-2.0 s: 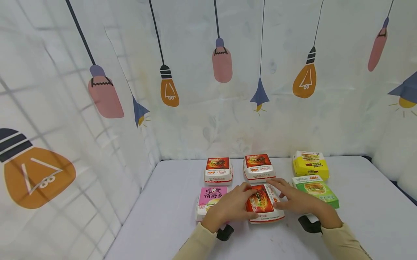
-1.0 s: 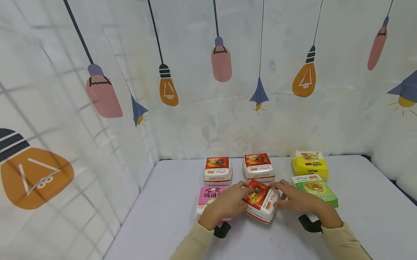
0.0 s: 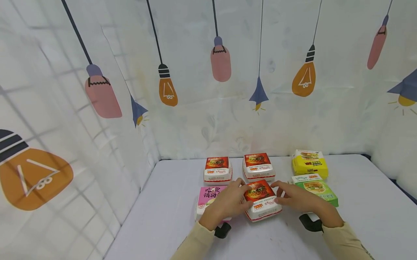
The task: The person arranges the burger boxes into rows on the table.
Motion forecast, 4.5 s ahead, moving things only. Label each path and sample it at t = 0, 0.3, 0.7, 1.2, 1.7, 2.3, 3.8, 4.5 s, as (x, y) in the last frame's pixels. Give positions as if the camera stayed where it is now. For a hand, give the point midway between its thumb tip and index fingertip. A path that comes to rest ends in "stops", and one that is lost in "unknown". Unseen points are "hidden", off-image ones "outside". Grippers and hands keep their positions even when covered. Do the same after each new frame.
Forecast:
green and white burger box: (314, 191) (314, 191) (314, 191) (314, 191) (314, 191) (314, 191) (319, 196) (321, 199)
left hand: (247, 198) (250, 202) (252, 202) (252, 202) (253, 203) (274, 187) (310, 204) (310, 203)
right hand: (267, 197) (265, 196) (265, 197) (264, 197) (268, 194) (303, 170) (319, 184) (324, 185)

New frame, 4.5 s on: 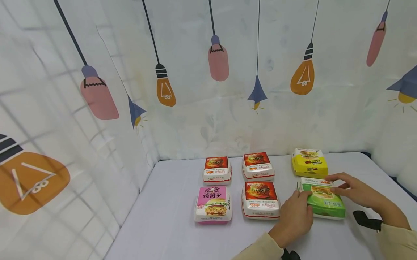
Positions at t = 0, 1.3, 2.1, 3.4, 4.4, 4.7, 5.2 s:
right hand: (324, 184) (332, 189) (328, 185) (331, 188) stops

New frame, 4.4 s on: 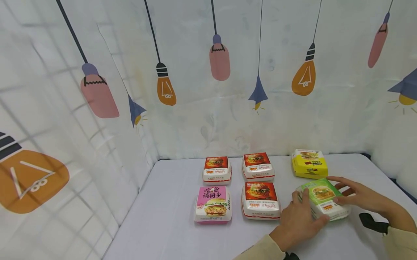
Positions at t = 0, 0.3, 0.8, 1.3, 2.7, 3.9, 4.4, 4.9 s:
left hand: (316, 204) (314, 204) (314, 203) (314, 202) (313, 185) unknown
right hand: (329, 189) (329, 189) (328, 189) (328, 189) (338, 173) (316, 160) (313, 162) (313, 166)

